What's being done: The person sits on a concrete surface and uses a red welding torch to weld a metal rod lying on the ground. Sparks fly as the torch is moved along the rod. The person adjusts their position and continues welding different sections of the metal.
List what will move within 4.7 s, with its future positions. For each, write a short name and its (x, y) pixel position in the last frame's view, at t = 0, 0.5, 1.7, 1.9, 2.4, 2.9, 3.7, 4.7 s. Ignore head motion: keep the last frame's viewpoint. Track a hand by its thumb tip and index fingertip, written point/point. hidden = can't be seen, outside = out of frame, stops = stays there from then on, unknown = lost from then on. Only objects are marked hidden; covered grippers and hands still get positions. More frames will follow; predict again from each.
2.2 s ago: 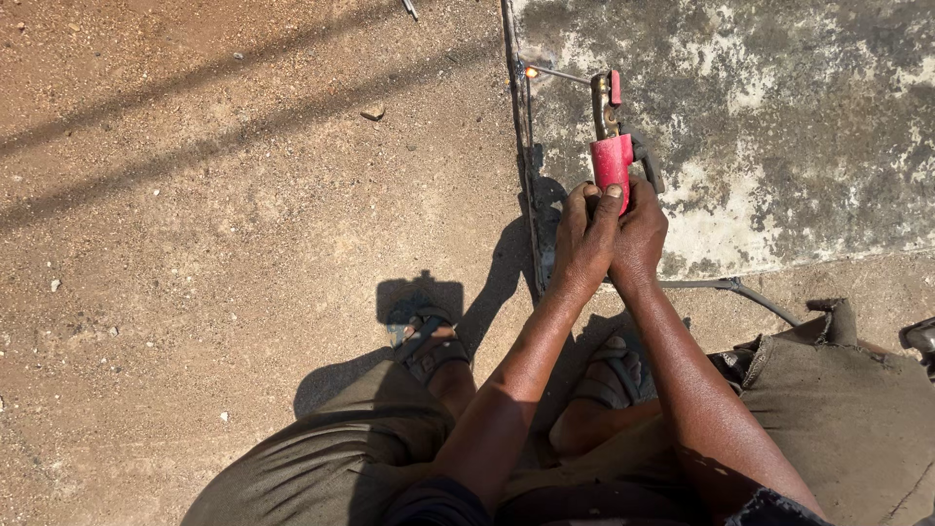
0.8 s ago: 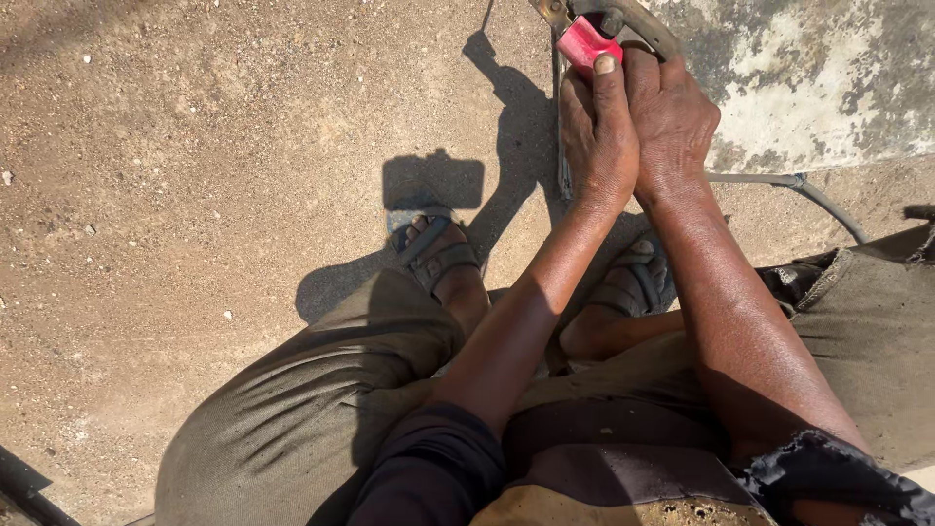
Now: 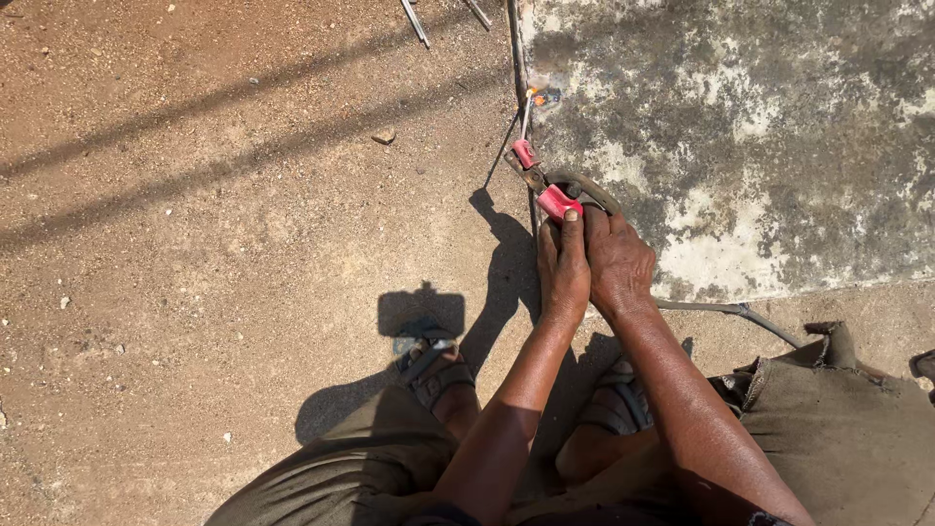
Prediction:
red welding torch (electrode holder with cable): (555, 200) (560, 197) (559, 177) (559, 173) (564, 177) (562, 177) (623, 183) (617, 187)
left hand: (570, 218)/(563, 211) (575, 209)/(573, 207) (550, 184)/(558, 178) (553, 184)/(553, 177) (562, 184)/(557, 176) (558, 185)/(549, 185) (600, 194)/(594, 189) (606, 197)/(598, 192)
right hand: (576, 233)/(590, 209) (577, 229)/(595, 202) (578, 207)/(591, 180) (576, 198)/(590, 180) (586, 210)/(598, 180) (586, 211)/(597, 178) (629, 220)/(644, 195) (627, 222)/(642, 201)

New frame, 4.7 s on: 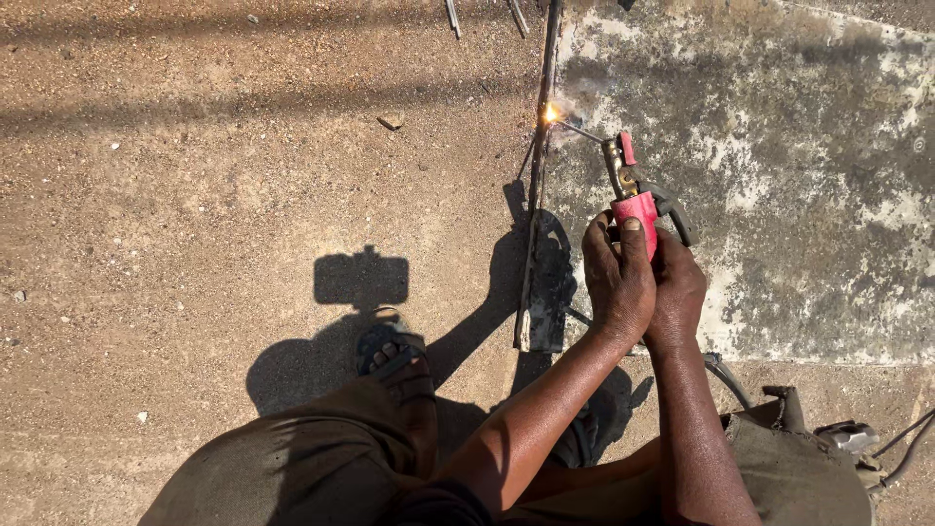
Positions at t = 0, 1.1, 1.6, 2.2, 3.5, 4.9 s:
red welding torch (electrode holder with cable): (634, 213) (628, 209) (626, 184) (615, 181) (621, 182) (611, 182)
left hand: (632, 223)/(613, 214) (626, 222)/(609, 209) (626, 214)/(601, 197) (618, 211)/(589, 198) stops
right hand: (632, 249)/(648, 232) (630, 249)/(649, 227) (613, 217)/(634, 207) (602, 214)/(630, 201) (614, 211)/(631, 200) (608, 209)/(626, 200)

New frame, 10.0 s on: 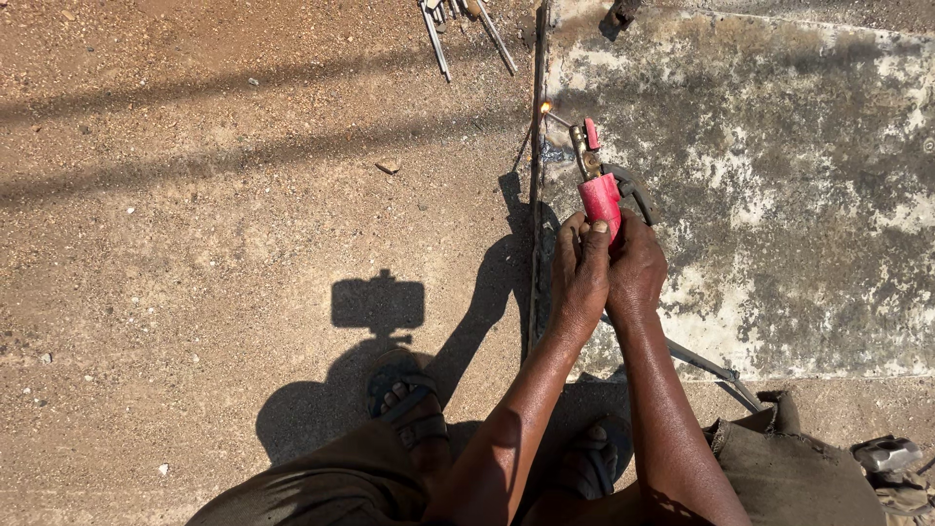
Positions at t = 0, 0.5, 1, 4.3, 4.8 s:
right hand: (597, 226)/(617, 212) (600, 222)/(616, 211) (597, 224)/(615, 212) (543, 462)/(549, 430) (694, 507)/(676, 484)

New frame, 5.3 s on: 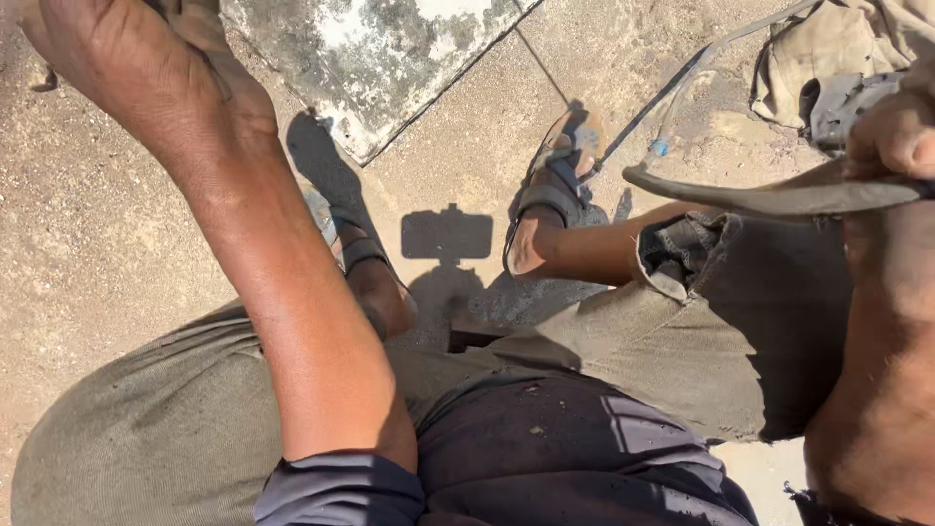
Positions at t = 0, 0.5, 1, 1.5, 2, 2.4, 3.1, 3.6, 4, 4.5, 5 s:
red welding torch (electrode holder with cable): hidden (893, 60) outside outside outside outside outside outside outside outside outside
right hand: (797, 254)/(749, 228) (918, 88)/(813, 96) outside outside unknown

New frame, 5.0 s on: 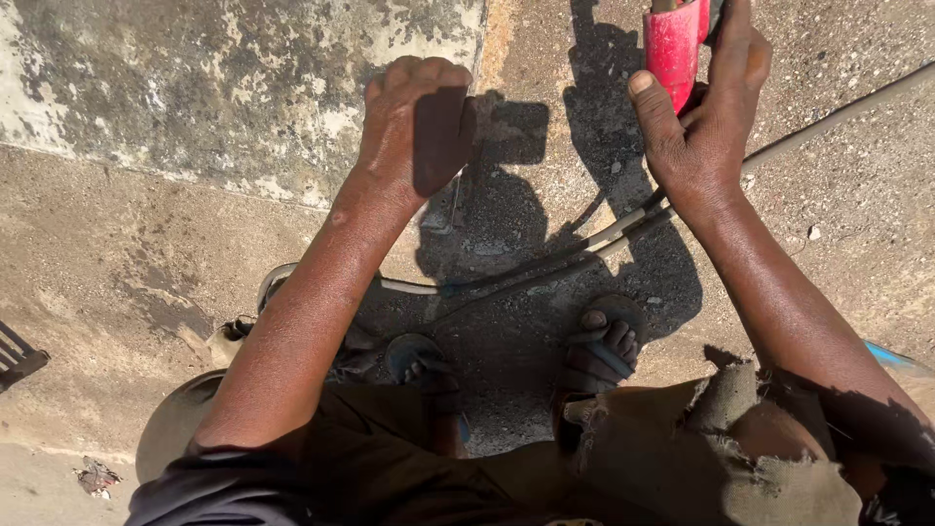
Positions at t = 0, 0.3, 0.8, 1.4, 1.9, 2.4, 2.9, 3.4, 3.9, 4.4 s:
red welding torch (electrode holder with cable): (675, 41) (674, 37) (652, 13) (643, 7) (668, 15) (666, 12) (665, 8) (660, 7) (657, 6) (643, 13)
left hand: (465, 102)/(462, 95) (507, 167)/(509, 141) (577, 226)/(572, 213) (562, 216)/(561, 189) (591, 196)/(575, 147) (585, 188)/(569, 143) (579, 190)/(567, 147) (582, 185)/(570, 144) stops
right hand: (640, 94)/(740, 9) (638, 74)/outside (624, 63)/outside (619, 61)/outside (634, 60)/outside (632, 59)/outside (631, 57)/outside (630, 59)/outside (627, 57)/outside (614, 67)/outside

